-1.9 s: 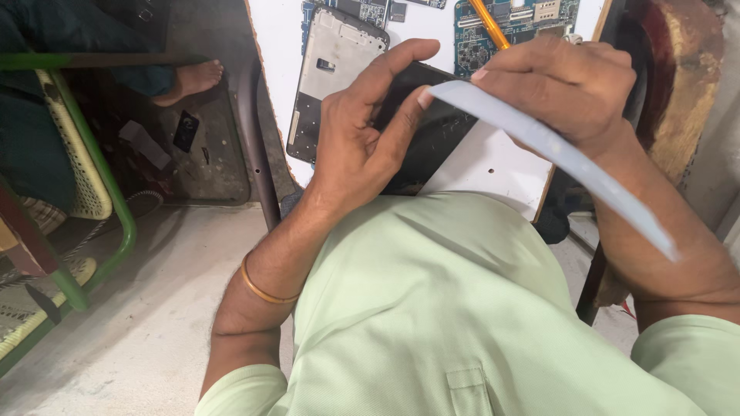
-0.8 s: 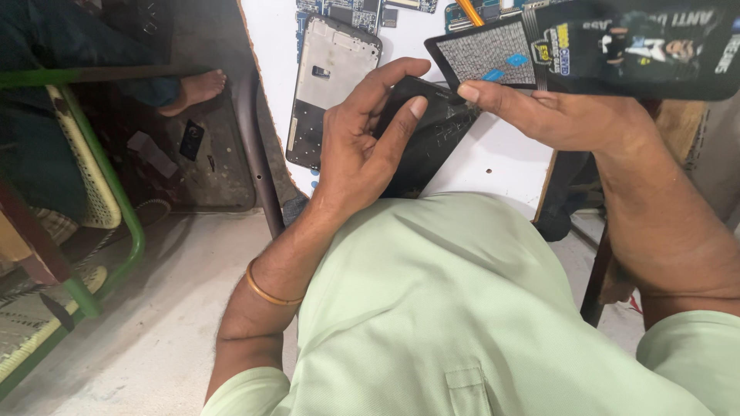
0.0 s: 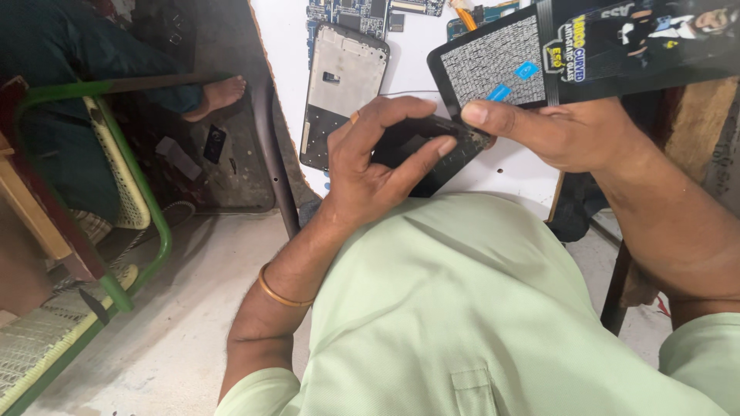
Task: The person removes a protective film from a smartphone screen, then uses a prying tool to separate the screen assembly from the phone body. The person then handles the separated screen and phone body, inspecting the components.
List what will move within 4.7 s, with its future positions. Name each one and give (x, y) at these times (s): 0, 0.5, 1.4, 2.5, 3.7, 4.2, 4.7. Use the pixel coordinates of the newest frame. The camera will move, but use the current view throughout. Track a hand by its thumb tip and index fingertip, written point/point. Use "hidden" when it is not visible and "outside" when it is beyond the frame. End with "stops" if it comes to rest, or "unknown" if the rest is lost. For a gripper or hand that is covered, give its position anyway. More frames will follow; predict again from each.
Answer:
black smartphone with cracked screen: (428, 156) (429, 162) (412, 149) (415, 150) (422, 149) (415, 149) (415, 147)
black printed screen protector card: (590, 52) (575, 51) (564, 56) (558, 69) (594, 8) (563, 61) (553, 114)
left hand: (447, 144)/(426, 106) (446, 161)/(418, 118) (431, 127)/(414, 87) (433, 127)/(420, 90) (430, 135)/(422, 102) (424, 125)/(410, 76) (423, 123)/(409, 72)
right hand: (475, 113)/(476, 104) (471, 138)/(470, 109) (458, 96)/(457, 82) (458, 108)/(462, 82) (479, 84)/(476, 75) (462, 101)/(475, 65) (454, 95)/(491, 85)

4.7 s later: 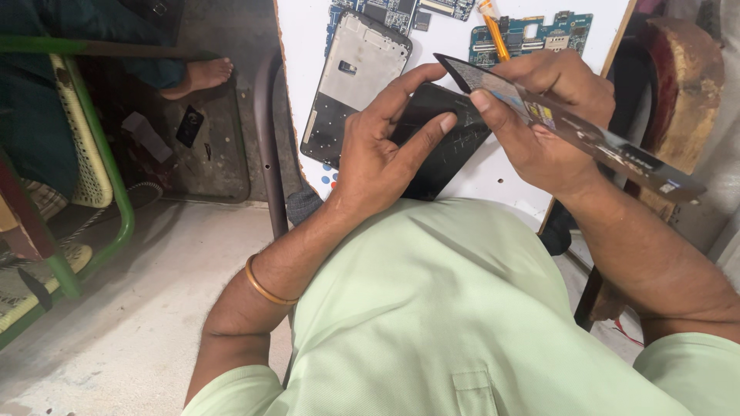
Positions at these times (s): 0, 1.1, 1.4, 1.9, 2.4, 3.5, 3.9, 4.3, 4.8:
black smartphone with cracked screen: (432, 146) (429, 145) (430, 143) (432, 153) (461, 240) (437, 171) (434, 160) stops
black printed screen protector card: (572, 127) (561, 129) (549, 146) (588, 52) (584, 203) (581, 109) (591, 42) (571, 7) (584, 34)
left hand: (445, 123)/(437, 71) (441, 120)/(434, 67) (445, 121)/(438, 63) (440, 135)/(432, 87) (477, 223)/(476, 201) (454, 147)/(450, 122) (453, 134)/(452, 109) (449, 136)/(451, 109) (451, 138)/(449, 118)
right hand: (480, 99)/(514, 94) (478, 100)/(512, 101) (479, 100)/(510, 102) (475, 117)/(486, 89) (502, 212)/(511, 189) (472, 127)/(479, 101) (466, 107)/(465, 89) (474, 110)/(469, 88) (472, 106)/(471, 102)

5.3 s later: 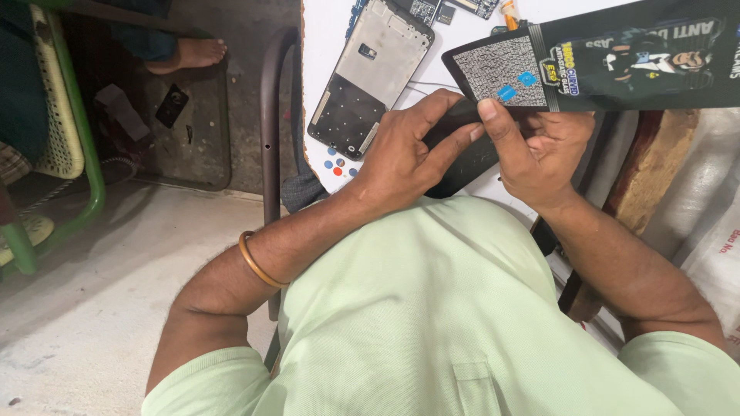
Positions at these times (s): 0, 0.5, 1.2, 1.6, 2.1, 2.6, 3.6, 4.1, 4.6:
black printed screen protector card: (595, 64) (553, 23) (565, 46) (544, 40) (521, 40) (500, 51) (472, 40) (475, 52) (476, 50)
left hand: (477, 131)/(472, 112) (476, 130)/(473, 114) (483, 143)/(477, 123) (484, 145)/(476, 129) (482, 151)/(480, 118) (463, 155)/(463, 133) (450, 110)/(446, 103) (449, 126)/(426, 136) (451, 123)/(440, 128)
right hand: (488, 104)/(486, 103) (498, 92)/(502, 94) (495, 97)/(500, 94) (504, 104)/(505, 92) (507, 100)/(510, 93) (509, 103)/(520, 109) (512, 90)/(527, 97) (515, 100)/(523, 110) (518, 94)/(522, 108)

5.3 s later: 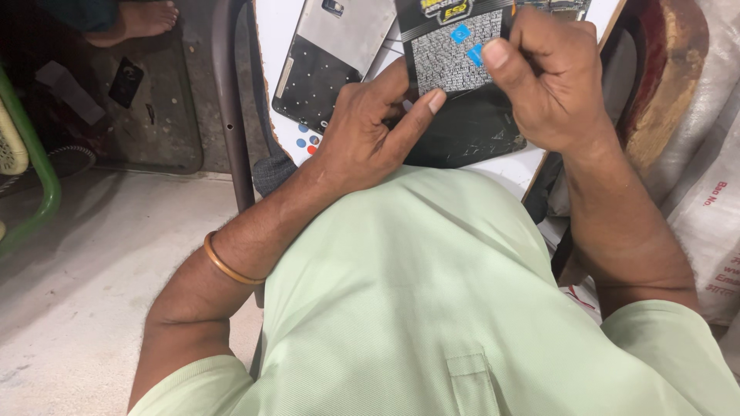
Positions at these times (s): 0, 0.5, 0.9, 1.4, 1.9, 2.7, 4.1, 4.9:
black smartphone with cracked screen: (458, 129) (457, 140) (461, 133) (462, 133) (450, 137) (450, 140) (442, 138) (443, 141)
black printed screen protector card: (453, 17) (478, 31) (464, 14) (475, 10) (464, 27) (491, 37) (443, 27) (403, 37)
left hand: (434, 97)/(439, 75) (439, 118)/(449, 96) (436, 103)/(452, 78) (452, 102)/(459, 68) (438, 108)/(446, 77) (417, 122)/(399, 126) (396, 83)/(385, 101) (388, 80)/(395, 83)
right hand: (493, 47)/(521, 78) (494, 79)/(523, 101) (506, 67)/(521, 80) (498, 55)/(510, 86) (480, 73)/(505, 101) (497, 91)/(494, 89) (472, 89)/(490, 104) (451, 123)/(462, 107)

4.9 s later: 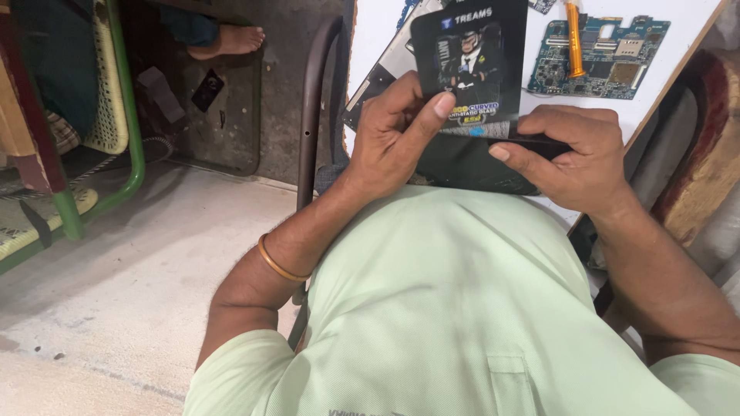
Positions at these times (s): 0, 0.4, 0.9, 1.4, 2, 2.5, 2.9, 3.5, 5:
black smartphone with cracked screen: (486, 164) (483, 164) (403, 103) (441, 126) (432, 135) (436, 131) (448, 140) (450, 143) (452, 130)
black printed screen protector card: (471, 69) (474, 69) (518, 53) (548, 148) stops
left hand: (447, 105)/(451, 109) (446, 116)/(451, 97) (413, 101)/(425, 38) (449, 98)/(452, 54) (437, 104)/(446, 90) (465, 129)/(455, 79) (473, 149)/(461, 102) (477, 154)/(469, 104) (459, 130)/(479, 67)
right hand: (495, 149)/(506, 136) (497, 146)/(511, 139) (528, 139)/(551, 122) (489, 146)/(499, 138) (485, 131)/(490, 132) (504, 143)/(506, 136) (515, 142)/(529, 141) (512, 142)/(523, 138) (517, 140)/(540, 117)

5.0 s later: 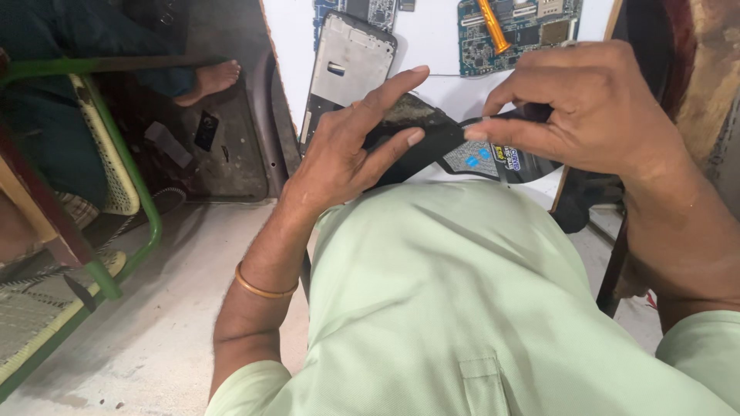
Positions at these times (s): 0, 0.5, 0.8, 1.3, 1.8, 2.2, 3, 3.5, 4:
black smartphone with cracked screen: (410, 139) (403, 115) (400, 118) (400, 130) (399, 125) (389, 116) (367, 83) (381, 89) (420, 163)
black printed screen protector card: (511, 153) (511, 153) (511, 153) (482, 186) (485, 190) (485, 189) (498, 165) (510, 163) (511, 192)
left hand: (419, 136)/(420, 73) (392, 74)/(372, 39) (445, 109)/(397, 58) (438, 124)/(417, 69) (421, 121)/(399, 63) (415, 95)/(386, 50) (371, 52)/(322, 19) (358, 81)/(322, 53) (424, 175)/(423, 126)
right hand: (480, 134)/(500, 105) (449, 124)/(476, 126) (434, 151)/(451, 142) (437, 169)/(455, 159) (439, 167)/(468, 167) (441, 160)/(460, 157) (457, 141)/(469, 124) (482, 146)/(499, 137) (481, 168)/(486, 160)

